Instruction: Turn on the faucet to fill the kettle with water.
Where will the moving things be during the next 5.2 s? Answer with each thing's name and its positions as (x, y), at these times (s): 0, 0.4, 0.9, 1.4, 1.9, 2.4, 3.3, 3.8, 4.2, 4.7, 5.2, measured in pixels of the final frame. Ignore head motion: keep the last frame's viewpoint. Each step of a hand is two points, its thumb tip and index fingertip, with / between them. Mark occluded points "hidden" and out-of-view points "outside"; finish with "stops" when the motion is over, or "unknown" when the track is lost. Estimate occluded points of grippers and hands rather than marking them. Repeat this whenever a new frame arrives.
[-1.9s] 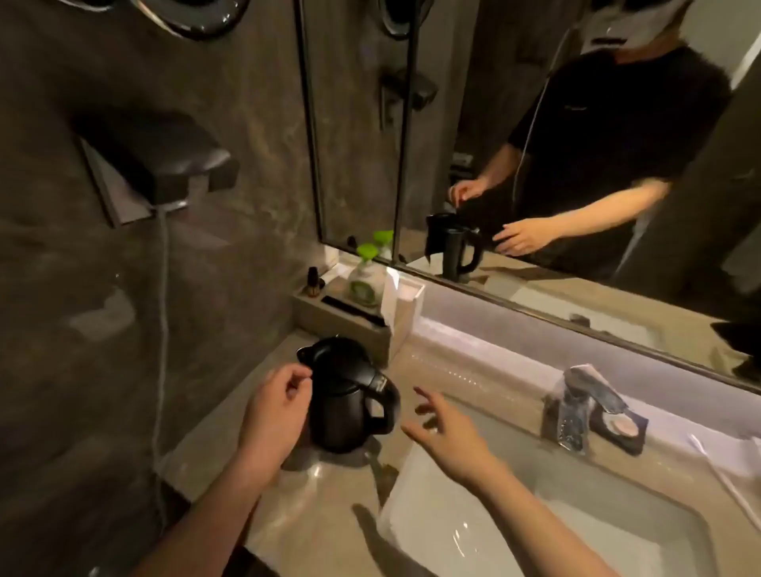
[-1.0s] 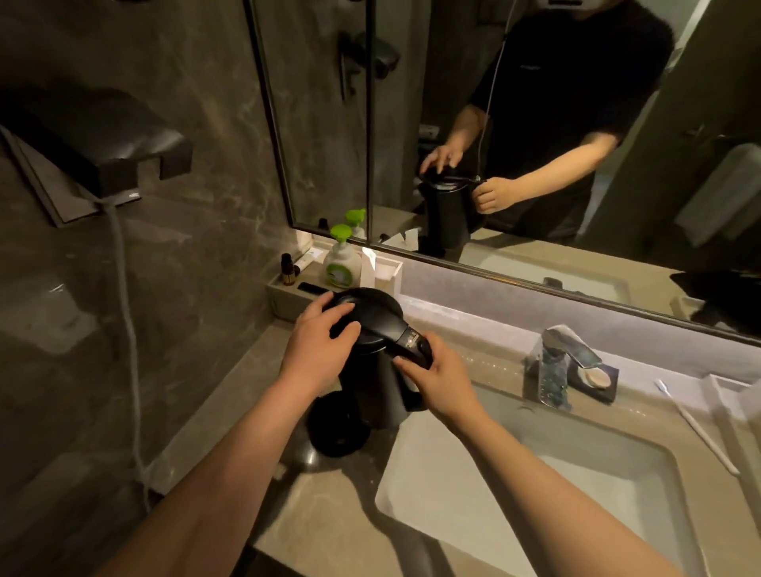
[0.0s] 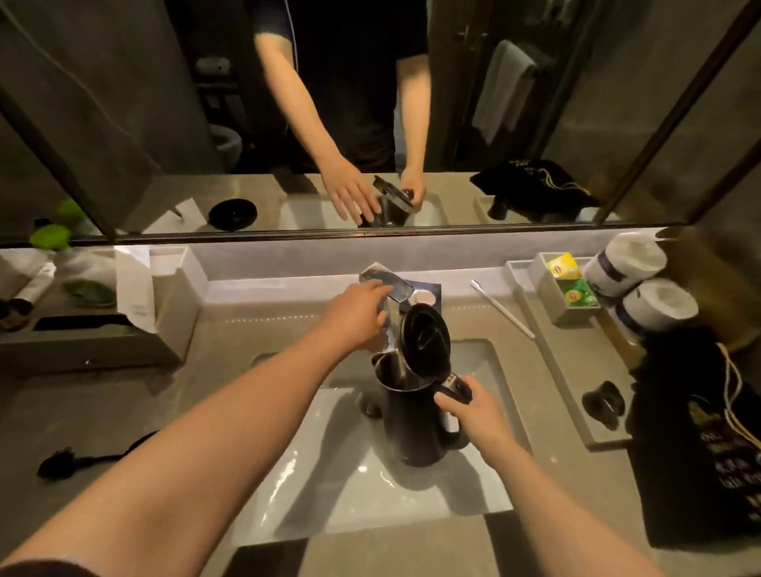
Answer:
black electric kettle: (415, 402) (400, 390) (396, 389) (395, 390) (393, 391) (394, 391) stops
left hand: (384, 312)/(391, 286) (396, 298)/(402, 281) (390, 283)/(390, 284) (376, 300)/(390, 277) (375, 306)/(387, 272) (375, 310)/(386, 273) (372, 318)/(385, 274) stops
right hand: (434, 393)/(441, 384) (424, 383)/(432, 376) (421, 380)/(427, 375) (420, 381)/(427, 376) (416, 381)/(425, 375) (417, 381)/(425, 374) (416, 383)/(425, 378) stops

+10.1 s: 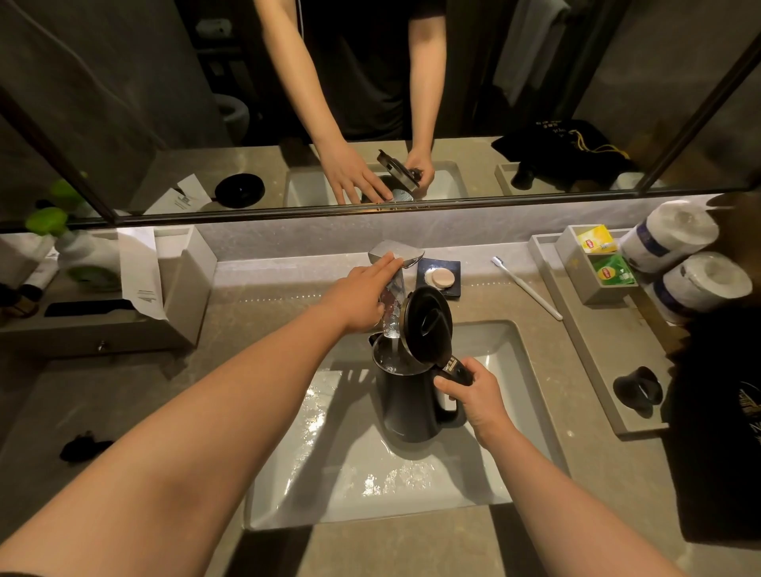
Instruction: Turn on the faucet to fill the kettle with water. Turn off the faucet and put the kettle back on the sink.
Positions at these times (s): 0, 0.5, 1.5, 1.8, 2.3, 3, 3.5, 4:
black electric kettle: (409, 385) (408, 386) (408, 384) (409, 385) (444, 397) (515, 389) (434, 382) (159, 435)
left hand: (379, 303)/(400, 255) (377, 303)/(399, 255) (377, 292)/(402, 254) (387, 297)/(410, 264) (450, 315)/(454, 292) (491, 340)/(483, 294) (381, 332)/(394, 323) (68, 427)/(70, 398)
right hand: (433, 378)/(443, 371) (433, 381)/(443, 374) (435, 383)/(446, 378) (436, 386)/(447, 379) (469, 403)/(482, 401) (566, 393)/(569, 372) (491, 387)/(498, 361) (225, 409)/(217, 385)

